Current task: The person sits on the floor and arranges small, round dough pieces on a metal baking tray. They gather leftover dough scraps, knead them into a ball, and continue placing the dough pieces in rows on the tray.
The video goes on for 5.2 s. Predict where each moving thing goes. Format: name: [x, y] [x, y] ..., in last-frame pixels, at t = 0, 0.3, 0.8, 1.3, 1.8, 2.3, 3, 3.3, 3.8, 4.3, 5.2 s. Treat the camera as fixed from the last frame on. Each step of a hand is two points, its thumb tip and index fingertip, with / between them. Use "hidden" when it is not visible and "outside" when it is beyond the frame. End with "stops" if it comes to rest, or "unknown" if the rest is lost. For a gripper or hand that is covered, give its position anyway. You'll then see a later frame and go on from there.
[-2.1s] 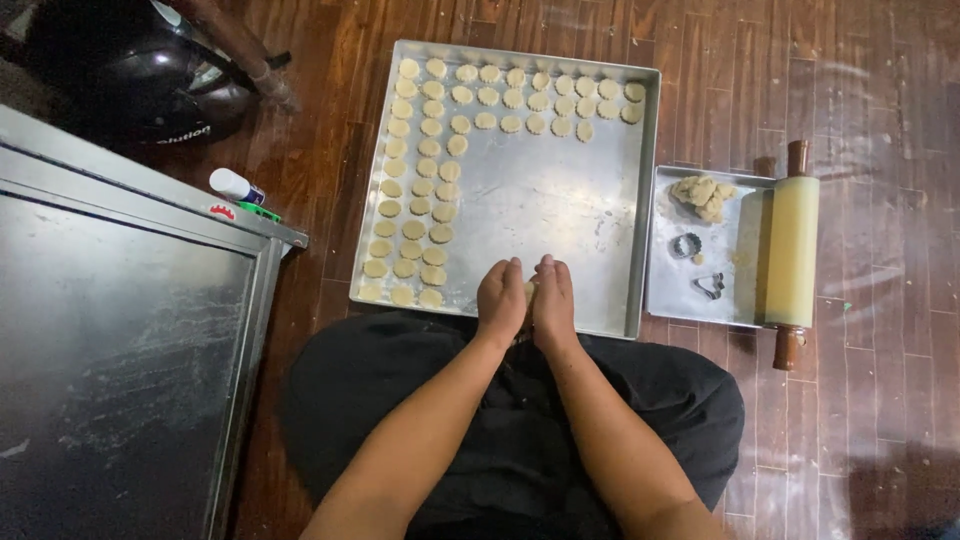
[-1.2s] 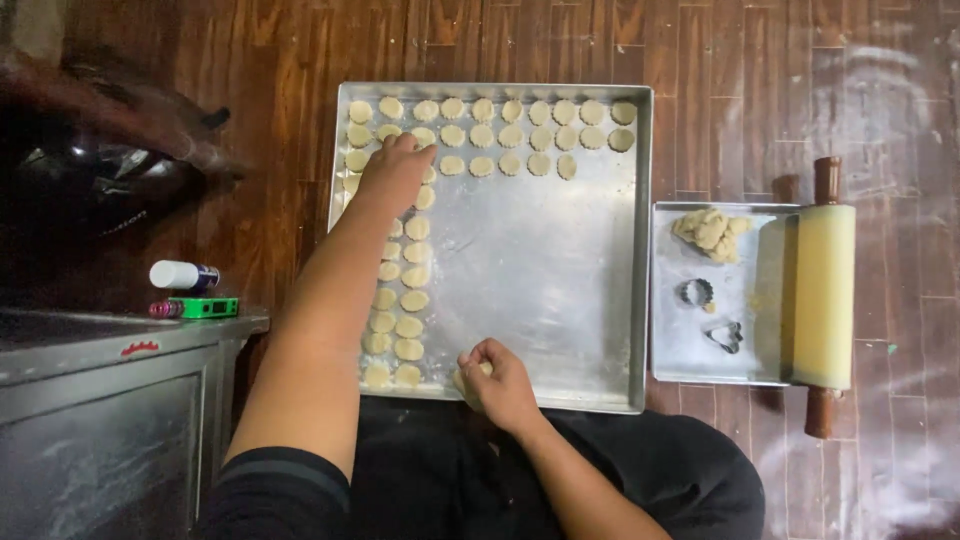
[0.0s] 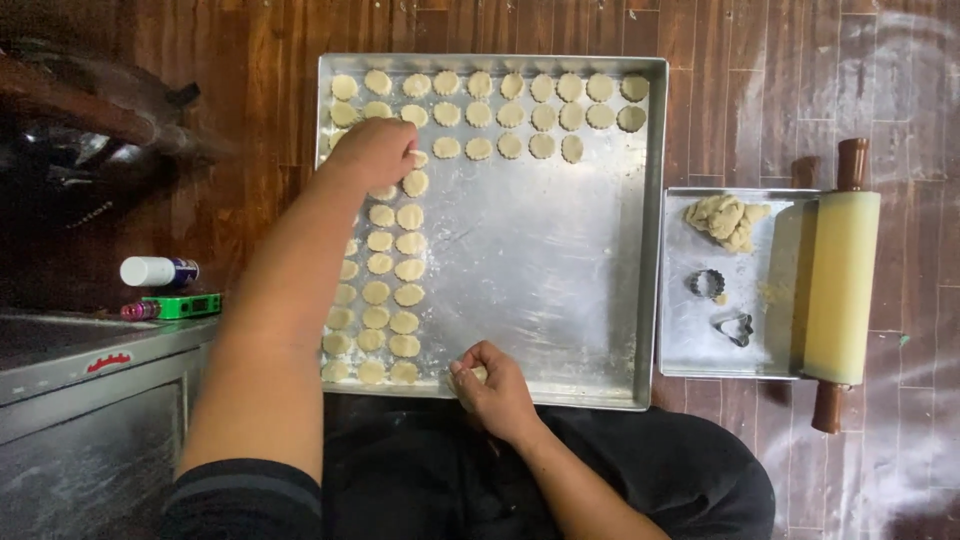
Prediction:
hand-sized ball of dough: [470, 380] [469, 379] [469, 382] [472, 381] [469, 381] [474, 380] [498, 437] [510, 465] outside outside outside
left hand: [409, 159]/[403, 158] [406, 142]/[403, 145] [406, 143]/[412, 151] [421, 132]/[413, 91] [439, 151]/[421, 107] [445, 158]/[426, 104] [485, 425]/[495, 431] [476, 438]/[489, 464] outside outside outside/[485, 536]
right hand: [452, 368]/[459, 378] [449, 370]/[456, 378] [452, 368]/[462, 377] [452, 370]/[461, 377] [451, 371]/[461, 380] [456, 370]/[463, 378] [523, 395]/[506, 396] [543, 427]/[509, 427] outside outside outside

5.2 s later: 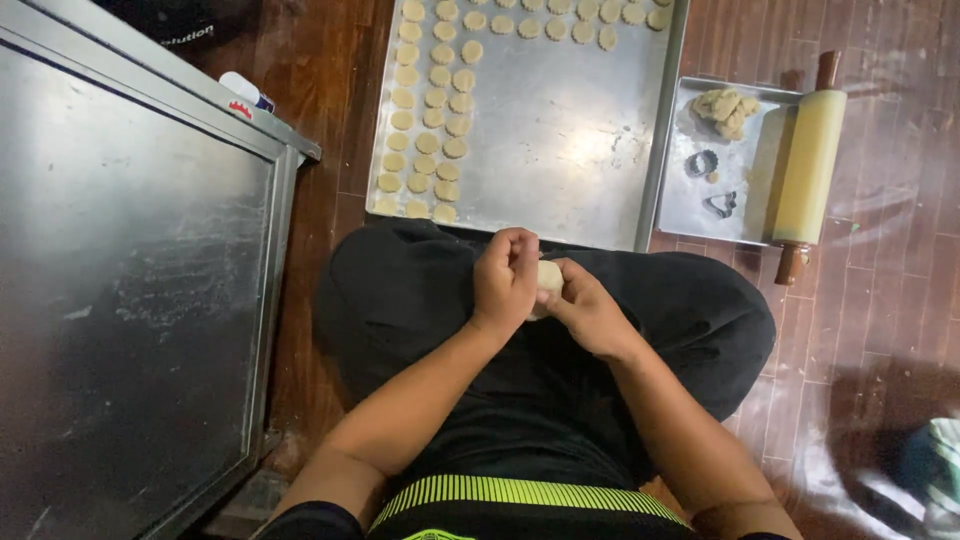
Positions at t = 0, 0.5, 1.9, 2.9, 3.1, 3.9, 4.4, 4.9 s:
hand-sized ball of dough: [546, 285] [534, 296] hidden [551, 316] [552, 326] [555, 325] [557, 325] [564, 326]
left hand: [531, 241]/[532, 246] [516, 245]/[523, 269] [557, 294]/[552, 318] [525, 297]/[534, 323] [536, 295]/[537, 314] [553, 314]/[544, 327] [531, 297]/[538, 324] [538, 283]/[542, 310]
right hand: [529, 292]/[530, 276] [544, 276]/[537, 273] [580, 286]/[556, 320] [590, 299]/[559, 294] [582, 290]/[561, 310] [587, 294]/[572, 321] [585, 290]/[559, 300] [603, 305]/[562, 305]

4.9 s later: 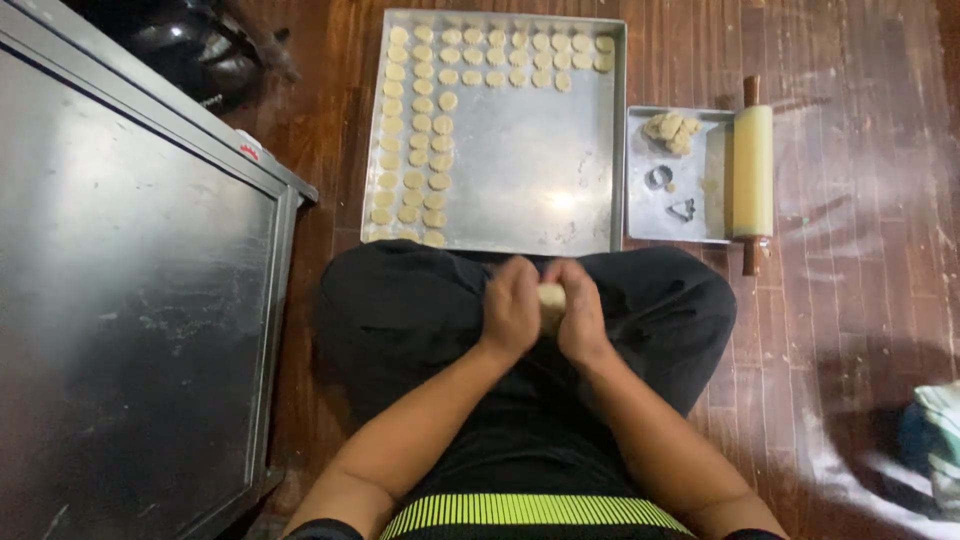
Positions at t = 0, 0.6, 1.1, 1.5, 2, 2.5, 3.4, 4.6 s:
left hand: [523, 264]/[529, 291] [532, 273]/[535, 305] [527, 275]/[529, 296] [528, 276]/[532, 307] [556, 284]/[550, 305] [522, 277]/[532, 308] [541, 275]/[542, 300] [510, 260]/[518, 282]
right hand: [582, 276]/[548, 288] [554, 280]/[541, 312] [563, 275]/[549, 302] [559, 279]/[544, 297] [573, 270]/[555, 302] [577, 270]/[553, 283] [562, 270]/[552, 306] [564, 268]/[534, 271]

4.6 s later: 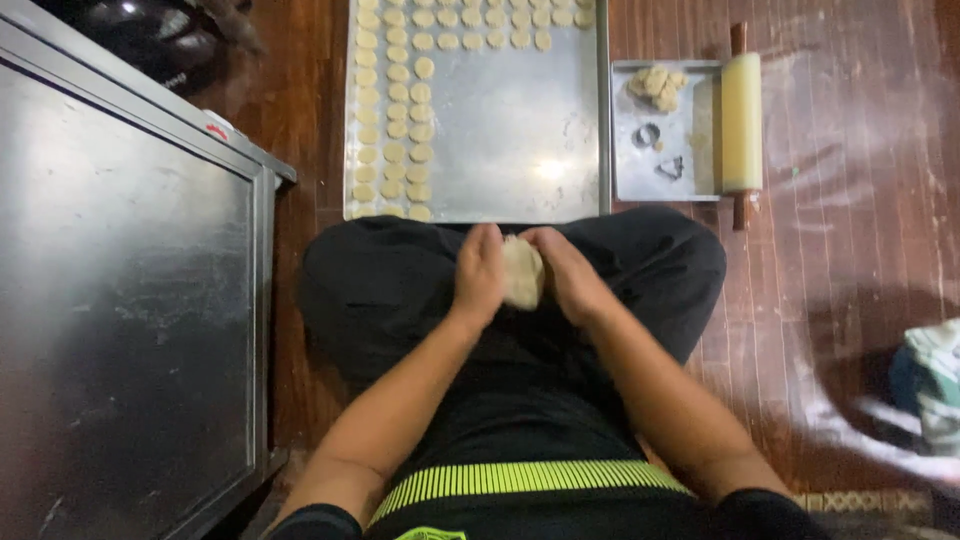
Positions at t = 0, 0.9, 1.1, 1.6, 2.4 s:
hand-sized ball of dough: [521, 272] [536, 256] [543, 251] [537, 266] [524, 281]
left hand: [492, 229]/[503, 251] [517, 239]/[526, 233] [522, 230]/[528, 247] [501, 220]/[516, 257] [511, 241]/[511, 266]
right hand: [549, 234]/[519, 239] [561, 237]/[554, 226] [589, 223]/[550, 244] [595, 217]/[551, 259] [532, 254]/[522, 247]

